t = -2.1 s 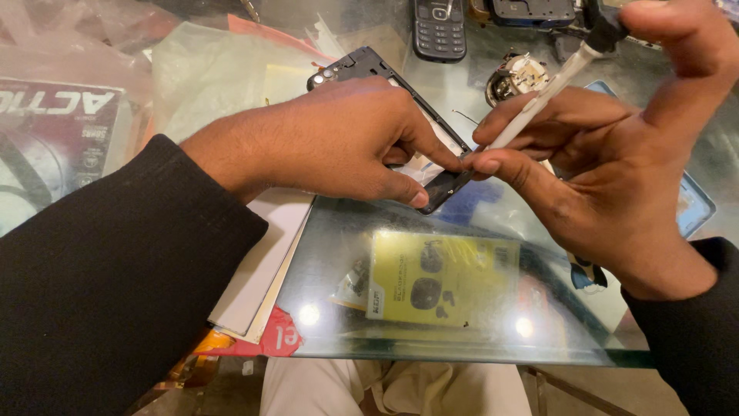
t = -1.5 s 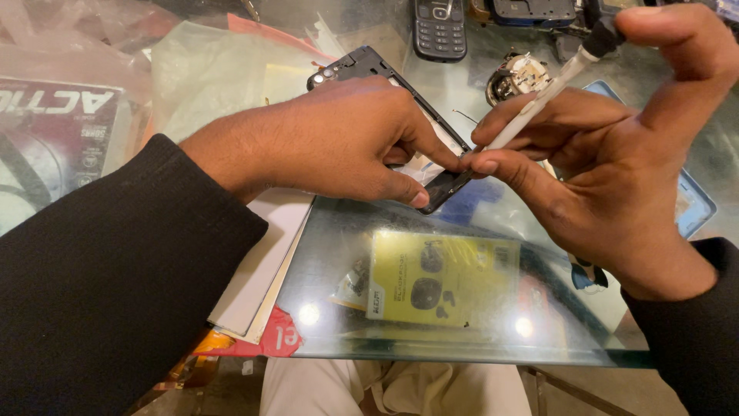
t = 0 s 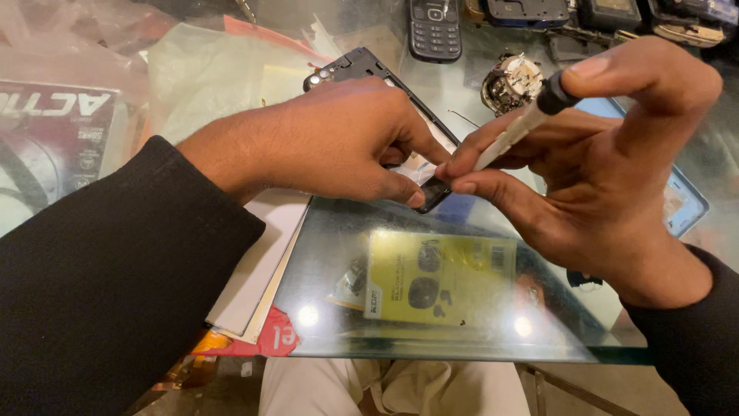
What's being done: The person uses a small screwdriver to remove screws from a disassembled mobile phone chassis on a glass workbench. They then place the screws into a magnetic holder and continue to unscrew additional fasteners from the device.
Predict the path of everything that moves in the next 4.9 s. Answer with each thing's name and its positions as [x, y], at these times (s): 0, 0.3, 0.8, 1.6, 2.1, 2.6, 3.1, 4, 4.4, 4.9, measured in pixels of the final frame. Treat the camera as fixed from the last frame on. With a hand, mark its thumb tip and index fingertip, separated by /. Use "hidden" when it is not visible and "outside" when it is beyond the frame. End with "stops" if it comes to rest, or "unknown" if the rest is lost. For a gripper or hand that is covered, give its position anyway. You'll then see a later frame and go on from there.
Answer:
white precision screwdriver with black cap: [515, 132] [523, 132] [517, 120] [527, 123] [524, 128] [523, 126] [527, 122] [531, 125] [533, 141] [535, 112]
left hand: [407, 206]/[452, 167] [412, 204]/[442, 171] [413, 206]/[447, 163] [411, 206]/[434, 165] [412, 207]/[445, 163] [410, 207]/[447, 163] [410, 206]/[447, 167] [404, 206]/[448, 171] [405, 204]/[449, 163] [408, 206]/[453, 169]
right hand: [474, 181]/[585, 74] [478, 182]/[603, 72] [468, 172]/[575, 60] [476, 177]/[594, 28] [472, 177]/[586, 69] [476, 183]/[568, 75] [471, 176]/[593, 59] [465, 174]/[602, 63] [476, 191]/[589, 91] [475, 168]/[593, 69]

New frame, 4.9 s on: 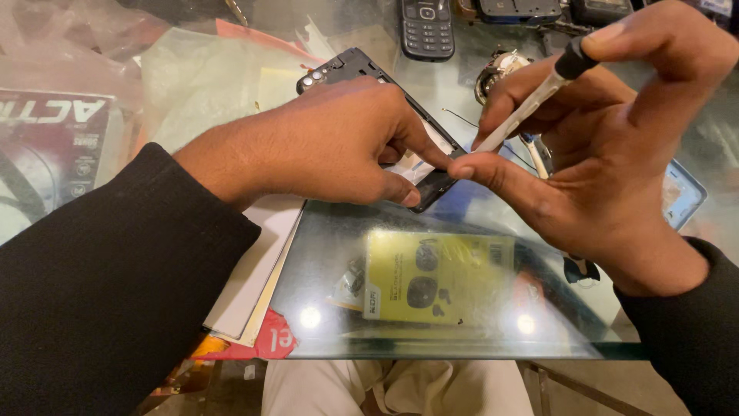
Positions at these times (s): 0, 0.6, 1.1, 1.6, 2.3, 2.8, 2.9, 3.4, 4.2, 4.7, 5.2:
white precision screwdriver with black cap: [525, 109] [518, 111] [545, 156] [466, 182] [465, 182] [491, 160] [571, 87] [622, 52] [647, 30] [596, 49] [569, 51]
right hand: [469, 167]/[581, 65] [467, 175]/[558, 56] [500, 160]/[493, 140] [459, 205]/[452, 183] [455, 199]/[443, 160] [470, 182]/[479, 156] [536, 100]/[549, 85] [582, 54]/[581, 44] [602, 24]/[593, 24] [553, 50]/[554, 45] [539, 59]/[542, 67]

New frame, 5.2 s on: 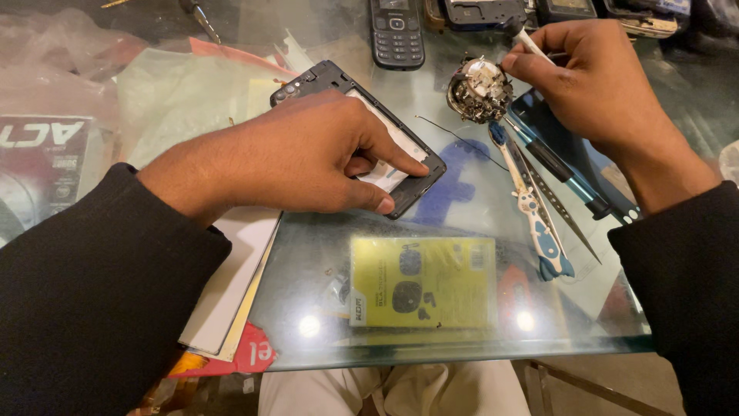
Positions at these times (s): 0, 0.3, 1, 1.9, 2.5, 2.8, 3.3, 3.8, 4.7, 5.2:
white precision screwdriver with black cap: [538, 53] [535, 49] [531, 49] [483, 190] [470, 182] [471, 176] [468, 184] [465, 191] stops
right hand: [510, 62]/[514, 69] [512, 61]/[504, 66] [514, 63]/[503, 71] [474, 198]/[426, 183] [466, 202]/[422, 187] [459, 198]/[430, 175] [461, 198]/[424, 185] [467, 200]/[427, 187] [464, 200]/[427, 181] [466, 202]/[429, 187]

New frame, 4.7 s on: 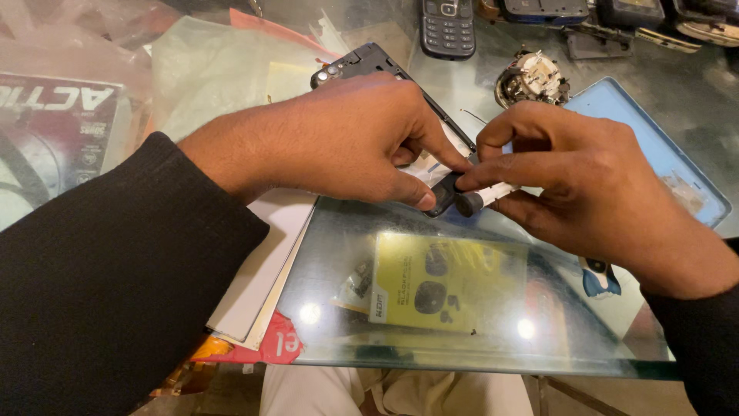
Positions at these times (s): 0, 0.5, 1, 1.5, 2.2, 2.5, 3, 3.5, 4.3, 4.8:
white precision screwdriver with black cap: [503, 190] [501, 192] [571, 151] [577, 103] [554, 110] [553, 119] [554, 130] [534, 125] [536, 117] [539, 118]
left hand: [421, 209]/[462, 168] [419, 207]/[463, 165] [420, 209]/[470, 165] [415, 211]/[468, 169] [417, 214]/[471, 170] [415, 212]/[467, 169] [414, 210]/[461, 168] [415, 208]/[442, 175] [414, 210]/[448, 175] [415, 211]/[458, 167]
right hand: [500, 203]/[465, 180] [502, 206]/[466, 187] [540, 175]/[510, 140] [543, 136]/[564, 77] [528, 143]/[615, 45] [510, 159]/[613, 33] [487, 179]/[602, 34] [478, 190]/[586, 33] [485, 174]/[565, 39] [496, 176]/[579, 47]

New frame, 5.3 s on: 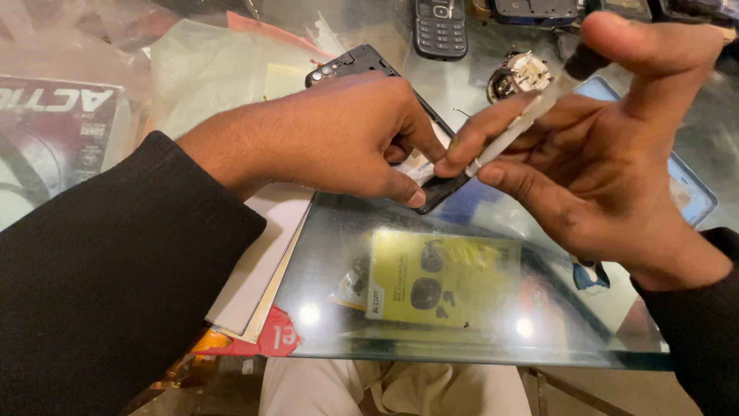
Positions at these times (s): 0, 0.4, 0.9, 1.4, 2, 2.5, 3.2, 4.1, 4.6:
white precision screwdriver with black cap: [529, 117] [531, 127] [521, 133] [641, 62] [664, 29] [666, 23] [660, 22] [668, 15] [637, 34]
black smartphone chassis: [394, 127] [392, 128] [392, 127] [392, 127] [391, 129] [403, 172] stops
left hand: [410, 207]/[451, 166] [411, 208]/[447, 169] [410, 207]/[457, 168] [434, 191]/[448, 164] [441, 191]/[443, 148] [419, 237]/[439, 209] [427, 201]/[446, 196] stops
right hand: [485, 180]/[574, 37] [471, 175]/[576, 45] [455, 189]/[596, 63] [546, 84]/[596, 78] [611, 78]/[623, 74] [636, 35]/[629, 39] [625, 34]/[632, 14] [636, 26]/[650, 15] [603, 52]/[601, 45]

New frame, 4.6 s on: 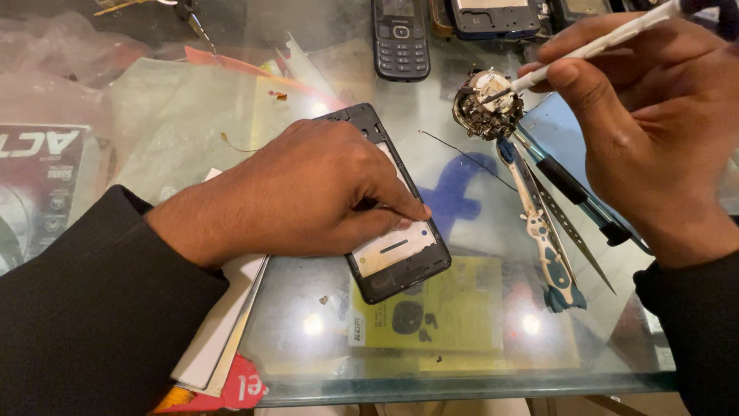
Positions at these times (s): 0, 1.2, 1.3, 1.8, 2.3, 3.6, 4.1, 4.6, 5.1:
white precision screwdriver with black cap: [595, 47] [600, 43] [602, 47] [594, 49] [595, 48] [615, 44] [591, 59] [608, 41] [619, 32]
right hand: [563, 68]/[561, 60] [572, 62]/[573, 54] [580, 65]/[578, 60] [577, 72]/[574, 69] [571, 67]/[570, 72] [594, 62]/[584, 65] [555, 85]/[552, 75] [596, 66]/[589, 66] [627, 39]/[601, 45]

